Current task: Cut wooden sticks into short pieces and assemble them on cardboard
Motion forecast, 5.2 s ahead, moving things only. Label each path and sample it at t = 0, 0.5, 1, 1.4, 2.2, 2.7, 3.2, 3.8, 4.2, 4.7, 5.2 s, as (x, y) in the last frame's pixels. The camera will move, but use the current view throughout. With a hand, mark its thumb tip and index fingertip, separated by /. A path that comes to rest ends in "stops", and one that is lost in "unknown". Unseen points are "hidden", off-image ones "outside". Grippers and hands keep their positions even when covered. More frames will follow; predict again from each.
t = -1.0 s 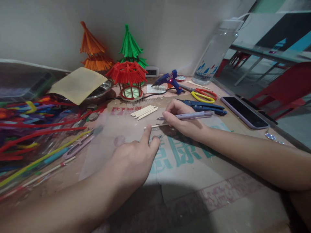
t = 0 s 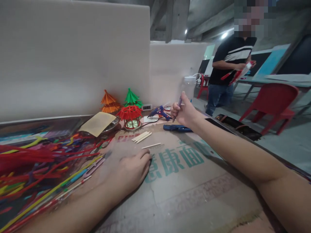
purple pen: (178, 107) (176, 113) (150, 124) (102, 159) (102, 159) (102, 159) (102, 159) (102, 159) hidden hidden hidden
thin wooden stick: (152, 146) (152, 146) (152, 146) (152, 146) (152, 146) (143, 121) (146, 127) (148, 135) (141, 125) (136, 112) (133, 111)
blue pipe cutter: (177, 128) (177, 128) (177, 128) (177, 128) (177, 128) (171, 121) (155, 102) (152, 103) (158, 83) (152, 113) (145, 123)
left hand: (148, 162)/(150, 161) (147, 162)/(150, 162) (149, 163)/(150, 162) (148, 162)/(149, 162) (151, 146)/(150, 140) (142, 130)/(143, 127) (152, 136)/(146, 130) (152, 140)/(149, 134) (140, 129)/(142, 128) (134, 119)/(139, 118) (139, 123)/(139, 123)
right hand: (186, 87)/(181, 109) (177, 99)/(181, 113) (148, 126)/(145, 127) (117, 136)/(110, 135) unknown

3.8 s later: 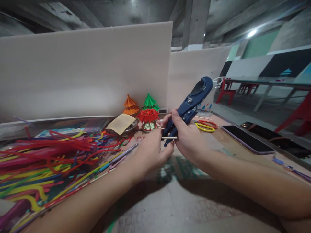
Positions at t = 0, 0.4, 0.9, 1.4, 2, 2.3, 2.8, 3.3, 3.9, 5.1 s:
thin wooden stick: (168, 137) (163, 127) (161, 115) (159, 114) (176, 129) (180, 136) (183, 146) (181, 148) (185, 154) (190, 164)
blue pipe cutter: (189, 107) (197, 92) (181, 117) (176, 125) (176, 127) (179, 125) (183, 127) (184, 128) (185, 135) (189, 143)
left hand: (171, 143)/(168, 136) (161, 130)/(162, 130) (158, 121)/(162, 120) (163, 125)/(162, 125) (161, 132)/(168, 135) (162, 133)/(167, 138) (164, 135)/(172, 139) (163, 135)/(167, 138) (166, 138)/(169, 143) (169, 145)/(175, 148)
right hand: (173, 109)/(171, 117) (186, 101)/(179, 101) (174, 127)/(175, 114) (175, 132)/(173, 120) (181, 131)/(176, 120) (185, 127)/(180, 118) (189, 120)/(185, 118) (188, 121)/(184, 117) (190, 121)/(184, 120) (190, 123)/(187, 125)

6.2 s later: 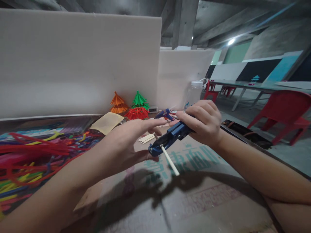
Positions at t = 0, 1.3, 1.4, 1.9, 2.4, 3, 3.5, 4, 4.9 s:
thin wooden stick: (170, 160) (136, 98) (132, 93) (152, 112) (148, 109) (149, 107) (156, 117) (155, 131) (169, 159)
blue pipe cutter: (173, 136) (169, 121) (169, 123) (163, 132) (159, 130) (170, 118) (169, 122) (171, 123) (175, 133)
left hand: (160, 150)/(170, 126) (134, 108)/(137, 120) (136, 109)/(139, 121) (157, 124)/(155, 136) (150, 121)/(153, 132) (139, 115)/(142, 117) (140, 122)/(148, 126) (138, 127)/(146, 133) (152, 141)/(156, 148)
right hand: (178, 120)/(174, 118) (159, 133)/(159, 126) (160, 128)/(161, 135) (159, 150)/(151, 143) (152, 149)/(151, 141) (177, 120)/(172, 110) (177, 118)/(173, 109) (180, 116)/(176, 108) (183, 113)/(183, 113)

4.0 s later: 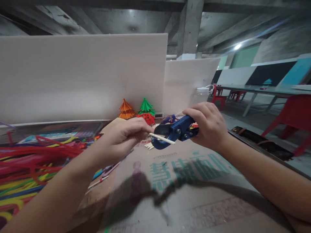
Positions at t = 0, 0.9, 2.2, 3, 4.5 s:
thin wooden stick: (162, 138) (177, 166) (177, 169) (178, 173) (183, 176)
blue pipe cutter: (178, 130) (182, 140) (183, 142) (183, 144) (185, 147)
left hand: (147, 133)/(154, 139) (159, 147)/(163, 154) (161, 148)/(163, 155) (161, 150)/(163, 158) (163, 154)/(165, 162)
right hand: (187, 123)/(183, 115) (190, 121)/(189, 120) (186, 126)/(186, 122) stops

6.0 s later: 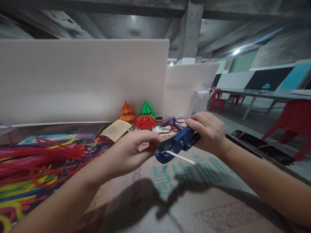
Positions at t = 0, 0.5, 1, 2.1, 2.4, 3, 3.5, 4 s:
thin wooden stick: (180, 157) (186, 169) (187, 174) (188, 179) stops
blue pipe cutter: (181, 142) (185, 146) (186, 148) (187, 151) stops
left hand: (159, 147)/(164, 154) (161, 153)/(167, 160) (163, 156)/(167, 164) (164, 159)/(168, 167) (165, 161)/(172, 168) stops
right hand: (187, 129)/(183, 125) (190, 127)/(188, 124) (189, 126)/(189, 125) (189, 132)/(192, 127) (188, 131)/(191, 127) stops

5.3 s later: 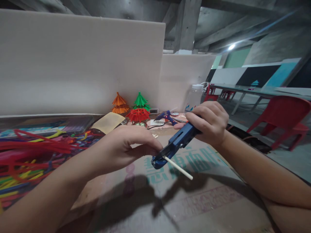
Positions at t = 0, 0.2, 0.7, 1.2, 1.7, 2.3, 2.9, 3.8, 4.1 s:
thin wooden stick: (177, 167) (173, 148) (154, 126) (161, 131) (169, 145) (177, 152) (177, 153) (176, 159) (176, 159)
blue pipe cutter: (178, 142) (171, 137) (169, 136) (165, 145) (174, 138) (181, 139) (180, 141) stops
left hand: (157, 150)/(161, 157) (154, 144)/(155, 147) (151, 127)/(152, 109) (159, 150)/(167, 119) (160, 142)/(165, 142) (161, 144)/(165, 152) (157, 142)/(167, 147) (157, 146)/(169, 150) (157, 145)/(168, 149)
right hand: (182, 121)/(183, 118) (173, 129)/(171, 123) (165, 144)/(164, 148) (164, 162)/(163, 153) (181, 131)/(178, 123) (186, 126)/(182, 121) (183, 128)/(180, 123) stops

